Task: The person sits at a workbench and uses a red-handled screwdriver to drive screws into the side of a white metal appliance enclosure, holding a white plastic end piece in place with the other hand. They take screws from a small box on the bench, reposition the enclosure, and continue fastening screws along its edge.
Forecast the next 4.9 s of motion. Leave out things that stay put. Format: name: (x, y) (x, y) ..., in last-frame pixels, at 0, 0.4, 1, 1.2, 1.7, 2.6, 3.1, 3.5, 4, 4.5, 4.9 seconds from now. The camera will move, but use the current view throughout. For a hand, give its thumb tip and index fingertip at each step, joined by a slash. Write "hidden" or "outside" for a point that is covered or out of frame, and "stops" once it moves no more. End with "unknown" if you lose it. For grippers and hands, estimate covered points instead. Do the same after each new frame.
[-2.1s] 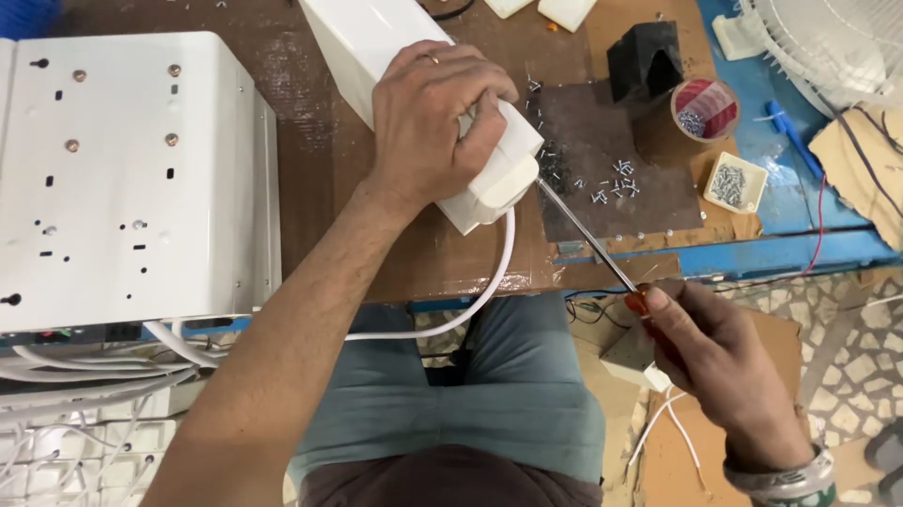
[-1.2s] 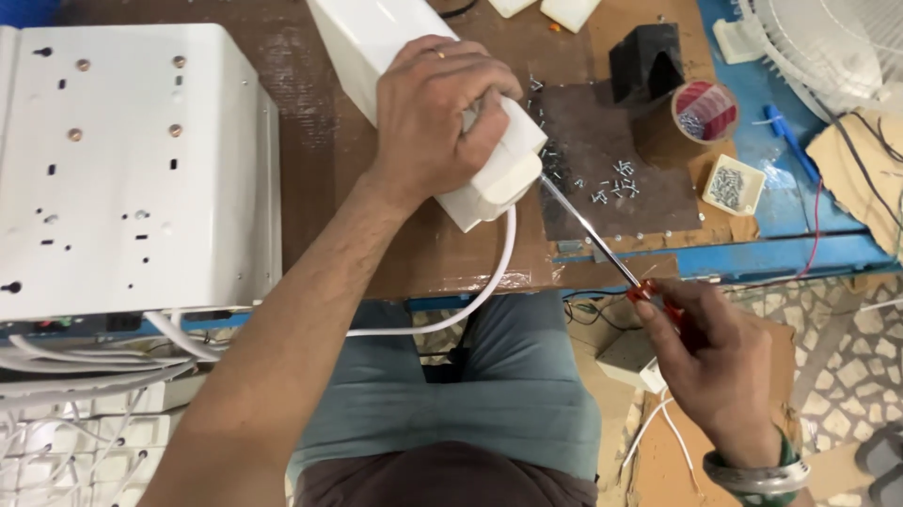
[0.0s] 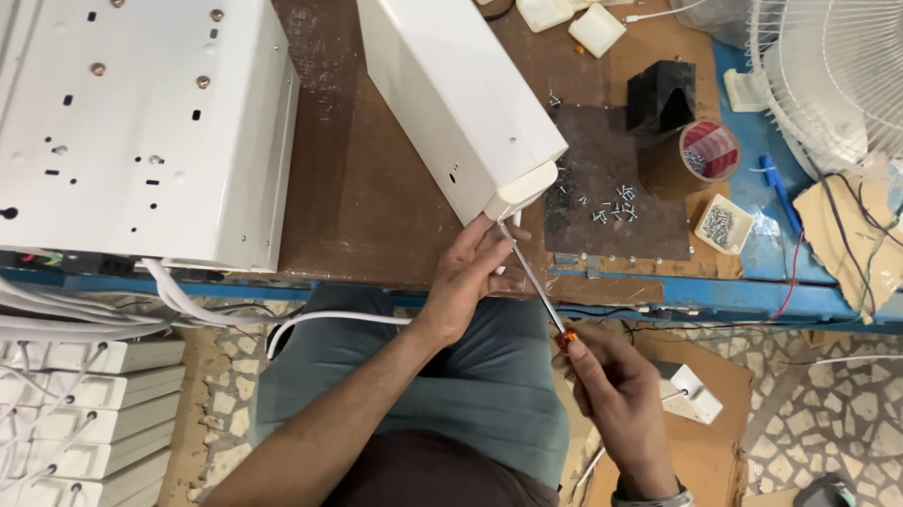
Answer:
right hand: (576, 350)/(567, 334) (591, 352)/(580, 328) (634, 349)/(584, 332) (594, 350)/(582, 332) (630, 352)/(578, 345) (610, 354)/(591, 336) (638, 357)/(590, 333) (575, 364)/(592, 328) (601, 349)/(566, 345) (604, 355)/(577, 336) (565, 360)/(587, 329)

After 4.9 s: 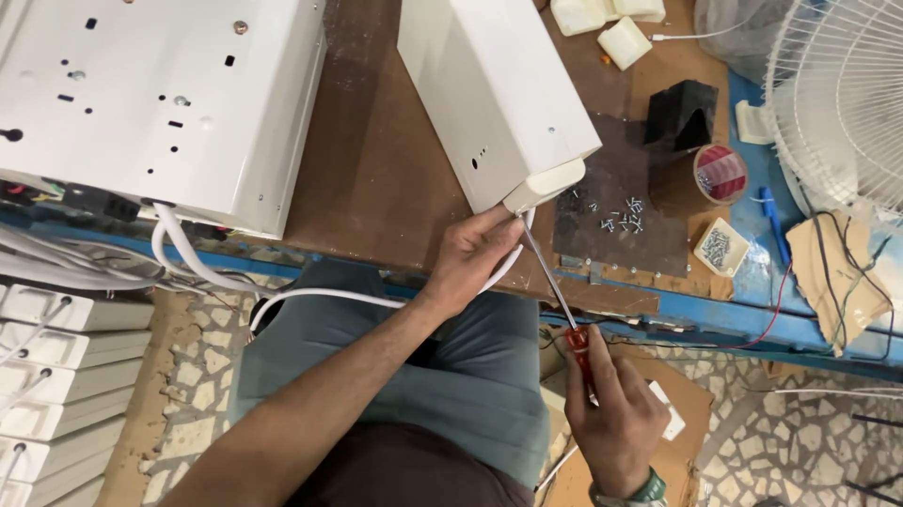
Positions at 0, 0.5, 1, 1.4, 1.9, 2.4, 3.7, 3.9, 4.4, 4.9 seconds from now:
red-handled screwdriver: (569, 315) (571, 317) (568, 321) (572, 321) (572, 315) (574, 318) (566, 320) (566, 320) (566, 323) (572, 340)
left hand: (516, 230)/(527, 207) (511, 228)/(522, 206) (515, 230)/(525, 207) (516, 231)/(526, 210) (514, 230)/(525, 211) (512, 231)/(525, 215) (508, 227)/(523, 212) (508, 228)/(522, 211) (510, 231)/(526, 216) (509, 248)/(522, 223)
right hand: (569, 355)/(593, 327) (578, 359)/(597, 327) (588, 360)/(604, 333) (578, 363)/(595, 332) (578, 357)/(603, 328) (582, 358)/(602, 329) (614, 352)/(589, 326) (586, 354)/(577, 338) (586, 355)/(572, 356) (567, 385)/(600, 376)

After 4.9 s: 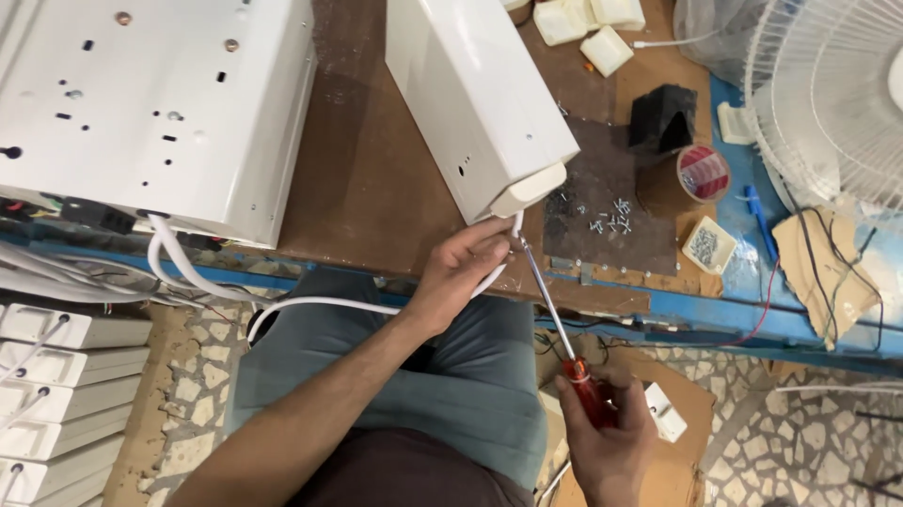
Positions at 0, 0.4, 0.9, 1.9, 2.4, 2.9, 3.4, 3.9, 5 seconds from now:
red-handled screwdriver: (564, 339) (556, 333) (552, 330) (556, 322) (557, 320) (560, 320) (557, 323) (563, 338) (544, 325)
right hand: (561, 384)/(593, 374) (558, 379)/(573, 370) (557, 373)/(573, 363) (554, 352)/(580, 330) (567, 365)/(581, 341) (569, 358)/(590, 338) (563, 372)/(587, 347) (572, 388)/(586, 372) (559, 365)/(549, 355)

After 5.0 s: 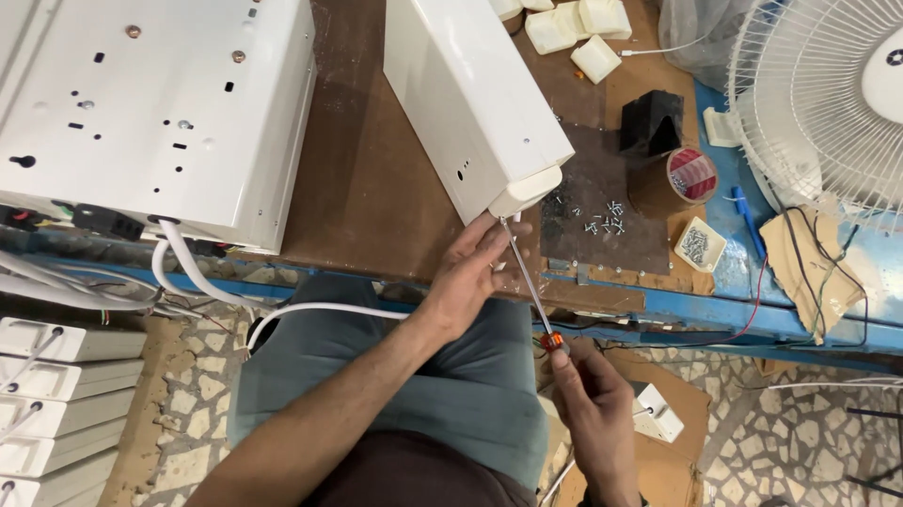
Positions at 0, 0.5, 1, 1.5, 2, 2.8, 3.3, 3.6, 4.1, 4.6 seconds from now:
red-handled screwdriver: (545, 321) (557, 325) (552, 322) (557, 319) (566, 320) (571, 328) (570, 349) (603, 347) (626, 342) (637, 357)
small silver screw: hidden hidden hidden hidden (511, 225) (513, 231) (511, 244) hidden hidden hidden
left hand: (502, 239)/(512, 207) (506, 242)/(517, 221) (503, 239)/(515, 220) (503, 239)/(512, 219) (506, 240)/(515, 218) (508, 243)/(515, 221) (504, 245)/(516, 230) (501, 268)/(505, 274) (484, 363)/(490, 339) (598, 257)/(599, 238)
right hand: (560, 359)/(550, 350) (611, 360)/(582, 336) (566, 365)/(569, 339) (558, 362)/(575, 332) (579, 360)/(596, 330) (586, 373)/(597, 347) (583, 395)/(592, 369) (617, 391)/(612, 372) (633, 375)/(619, 366) (642, 392)/(624, 387)

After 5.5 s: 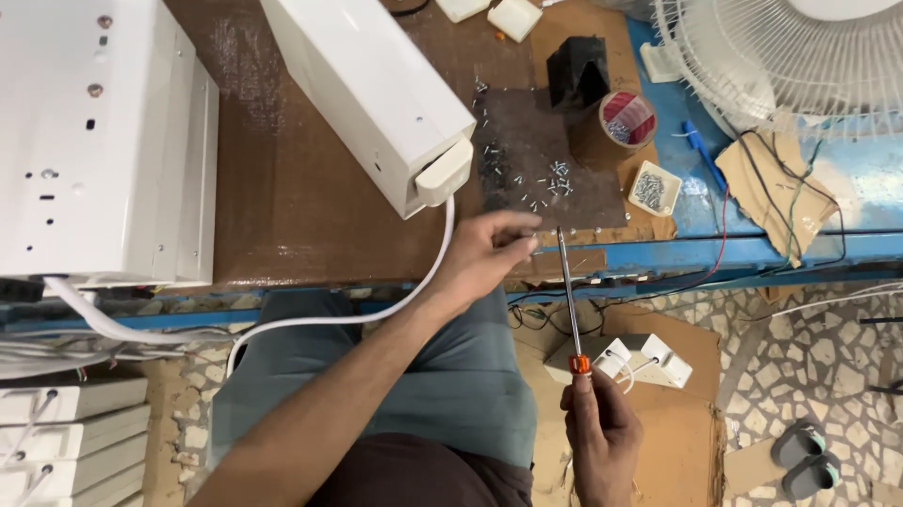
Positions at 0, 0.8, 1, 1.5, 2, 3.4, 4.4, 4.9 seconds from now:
red-handled screwdriver: (577, 338) (535, 347) (532, 346) (521, 348) (504, 315) (494, 306) (498, 296) (498, 298)
white plastic end piece: (444, 172) (444, 172) (444, 172) (444, 172) (440, 177) (427, 177) (436, 175) (436, 175)
small silver screw: (538, 235) (457, 251) (454, 249) (447, 254) (443, 211) hidden (432, 211) (430, 211)
left hand: (533, 245)/(537, 229) (444, 237)/(459, 245) (440, 237)/(453, 245) (439, 240)/(447, 247) (412, 194)/(440, 196) (413, 184)/(427, 191) (444, 237)/(467, 238) (443, 241)/(460, 245)
right hand: (582, 380)/(574, 366) (560, 399)/(563, 378) (564, 394)/(551, 381) (533, 386)/(540, 370) (525, 356)/(517, 351) (498, 333)/(516, 308) (524, 322)/(512, 323) (538, 334)/(519, 356)

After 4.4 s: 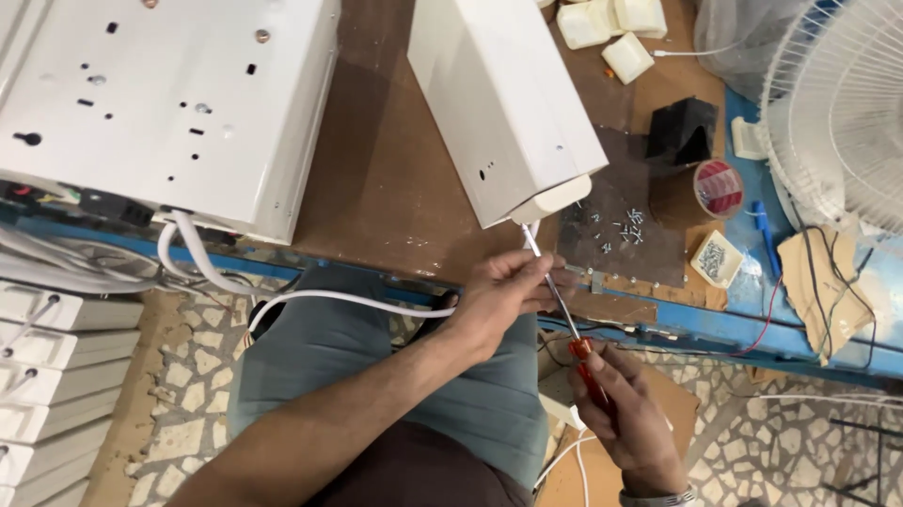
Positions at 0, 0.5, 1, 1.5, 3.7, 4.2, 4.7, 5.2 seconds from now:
left hand: (545, 260)/(562, 266) (542, 263)/(553, 271) (543, 271)/(550, 274) (544, 276)/(550, 283) (565, 17)/(540, 16) (480, 92)/(460, 89) unknown
right hand: (596, 359)/(581, 356) (602, 372)/(575, 388) (577, 380)/(578, 383) (566, 385)/(558, 382) (588, 354)/(599, 351) (583, 366)/(591, 370) (590, 367)/(599, 362) (578, 368)/(597, 367)

